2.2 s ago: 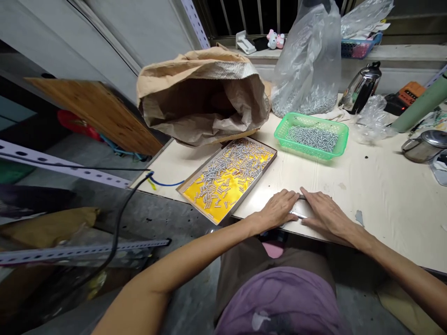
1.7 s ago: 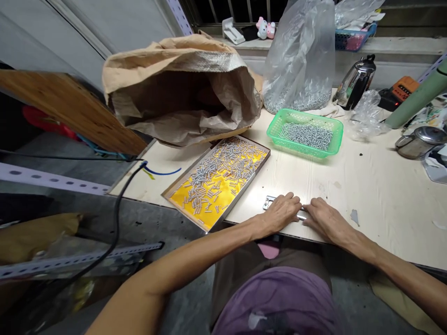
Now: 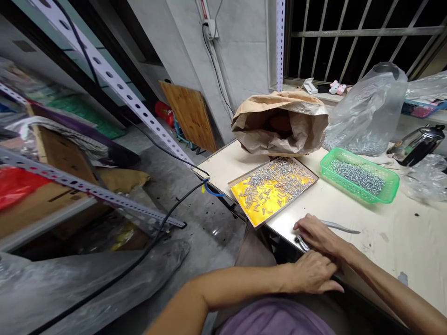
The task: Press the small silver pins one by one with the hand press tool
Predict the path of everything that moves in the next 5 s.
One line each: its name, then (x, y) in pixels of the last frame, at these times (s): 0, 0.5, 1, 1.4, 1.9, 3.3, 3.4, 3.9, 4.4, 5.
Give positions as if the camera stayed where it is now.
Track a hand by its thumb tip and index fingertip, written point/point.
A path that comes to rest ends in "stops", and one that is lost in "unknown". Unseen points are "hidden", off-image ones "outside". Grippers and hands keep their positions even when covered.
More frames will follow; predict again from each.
silver hand press pliers: (316, 235) (313, 242) (328, 235) (332, 236) (331, 236) (330, 236) (329, 236) (326, 238) (329, 239) (342, 244)
left hand: (344, 299)/(331, 270) (343, 297)/(344, 268) (357, 298)/(356, 262) (305, 228)/(309, 225) (280, 204)/(277, 207) (319, 239)/(313, 241) (316, 239)/(312, 242) (315, 242)/(309, 245) (318, 229)/(313, 231) (338, 253)/(340, 241)
right hand: (300, 230)/(294, 233) (308, 216)/(301, 213) (340, 221)/(335, 219) (345, 234)/(340, 230) (342, 252)/(337, 243) (342, 251)/(334, 243) (342, 251)/(334, 243) (339, 256)/(342, 219) (343, 250)/(340, 229) (346, 257)/(347, 241)

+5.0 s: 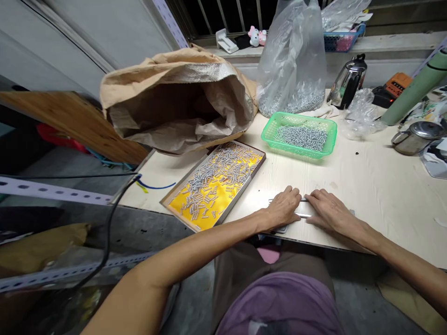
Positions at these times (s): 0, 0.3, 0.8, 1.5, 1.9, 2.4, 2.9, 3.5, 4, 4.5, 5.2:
silver hand press pliers: (300, 207) (299, 210) (289, 214) (288, 208) (307, 202) (326, 207) (327, 211) (317, 195) stops
yellow-lined tray of pins: (214, 184) (214, 184) (214, 184) (214, 184) (214, 184) (214, 184) (214, 184) (214, 184) (214, 180) (207, 174) (211, 176)
left hand: (298, 217)/(298, 205) (298, 215)/(297, 214) (289, 201)/(293, 197) (268, 200)/(266, 216) (270, 210)/(273, 212) (275, 186)/(277, 192) (244, 200)/(255, 189) (255, 220)/(260, 214) (224, 205)/(224, 208) (209, 198)/(208, 202) (220, 199)/(221, 203)
right hand: (307, 216)/(305, 202) (305, 213)/(309, 219) (299, 219)/(301, 215) (301, 212)/(305, 218) (323, 212)/(323, 214) (341, 220)/(339, 221) (339, 225)/(337, 221) (327, 205)/(328, 206) (290, 221)/(282, 212) (270, 201)/(263, 203) (233, 203)/(227, 204)

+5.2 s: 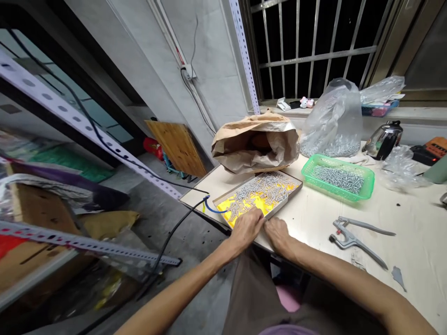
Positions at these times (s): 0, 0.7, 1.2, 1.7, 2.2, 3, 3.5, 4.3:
silver hand press pliers: (353, 237) (353, 237) (344, 236) (313, 242) stops
left hand: (262, 218)/(261, 222) (273, 219)/(273, 221) (267, 208)/(269, 211) (268, 205)/(270, 210) (304, 251)/(300, 254) (304, 253)/(300, 262) (315, 279)/(322, 278) (304, 252)/(301, 262)
right hand: (268, 226)/(261, 225) (332, 180)/(332, 170) (360, 250)/(359, 253) (336, 248)/(331, 253) (338, 251)/(331, 253) (330, 245)/(330, 249) (324, 220)/(323, 224) (321, 218)/(322, 222)

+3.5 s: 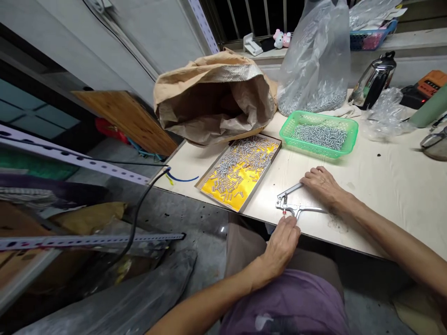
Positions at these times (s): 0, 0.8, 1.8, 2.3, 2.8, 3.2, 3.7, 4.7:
silver hand press pliers: (293, 203) (292, 202) (294, 205) (295, 207) (307, 206) (309, 204) (296, 204) (292, 202)
left hand: (294, 234)/(301, 232) (284, 213)/(282, 222) (285, 215)/(280, 222) (285, 214)/(280, 222) (304, 214)/(309, 196) (307, 211)/(307, 203) (308, 220)/(313, 210) (321, 249)/(317, 232)
right hand: (305, 181)/(304, 185) (301, 179)/(303, 183) (310, 184)/(311, 191) (309, 216)/(309, 195) (312, 215)/(310, 198) (314, 210)/(314, 204) (316, 202)/(315, 201) (278, 209)/(279, 213)

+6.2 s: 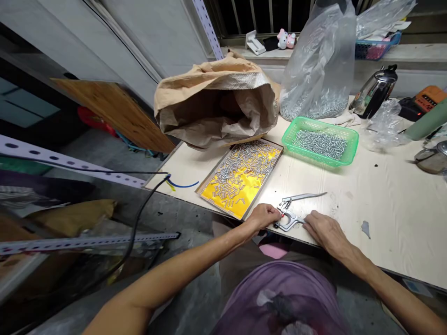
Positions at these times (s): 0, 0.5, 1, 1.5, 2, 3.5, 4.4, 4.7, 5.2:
silver hand press pliers: (293, 212) (294, 210) (293, 210) (292, 211) (291, 213) (307, 209) (292, 205) (294, 212) (295, 211)
left hand: (280, 217)/(279, 218) (281, 219)/(277, 221) (284, 221)/(277, 222) (282, 224)/(275, 226) (282, 224)/(275, 227) (310, 215)/(309, 207) unknown
right hand: (306, 222)/(308, 227) (306, 219)/(307, 223) (306, 216)/(306, 220) (302, 220)/(303, 215) (304, 224)/(303, 193) (315, 215)/(314, 208) (270, 212)/(272, 214) (310, 142)/(305, 139) (309, 201)/(304, 198)

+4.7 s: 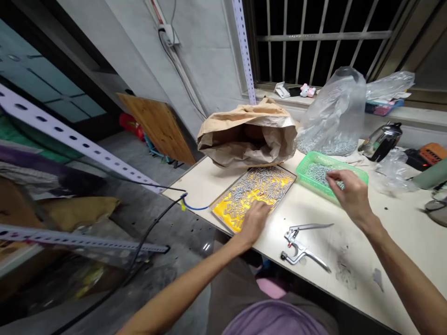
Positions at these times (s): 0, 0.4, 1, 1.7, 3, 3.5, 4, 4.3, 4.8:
silver hand press pliers: (302, 245) (304, 244) (300, 242) (299, 245) (311, 250) (310, 250) (297, 245) (295, 245) (303, 242)
left hand: (270, 212)/(275, 213) (267, 210)/(267, 214) (287, 248)/(283, 248) (289, 258)/(282, 256) (310, 263)/(318, 237) (316, 257)/(311, 251) (327, 296)/(329, 271) (328, 302)/(328, 270) (328, 306)/(330, 289)
right hand: (326, 179)/(321, 175) (321, 236)/(314, 231) (312, 257)/(309, 255) (310, 261)/(309, 254) (318, 268)/(319, 241) (320, 256)/(322, 259) (323, 239)/(319, 233) (310, 231)/(306, 228) (284, 246)/(285, 250)

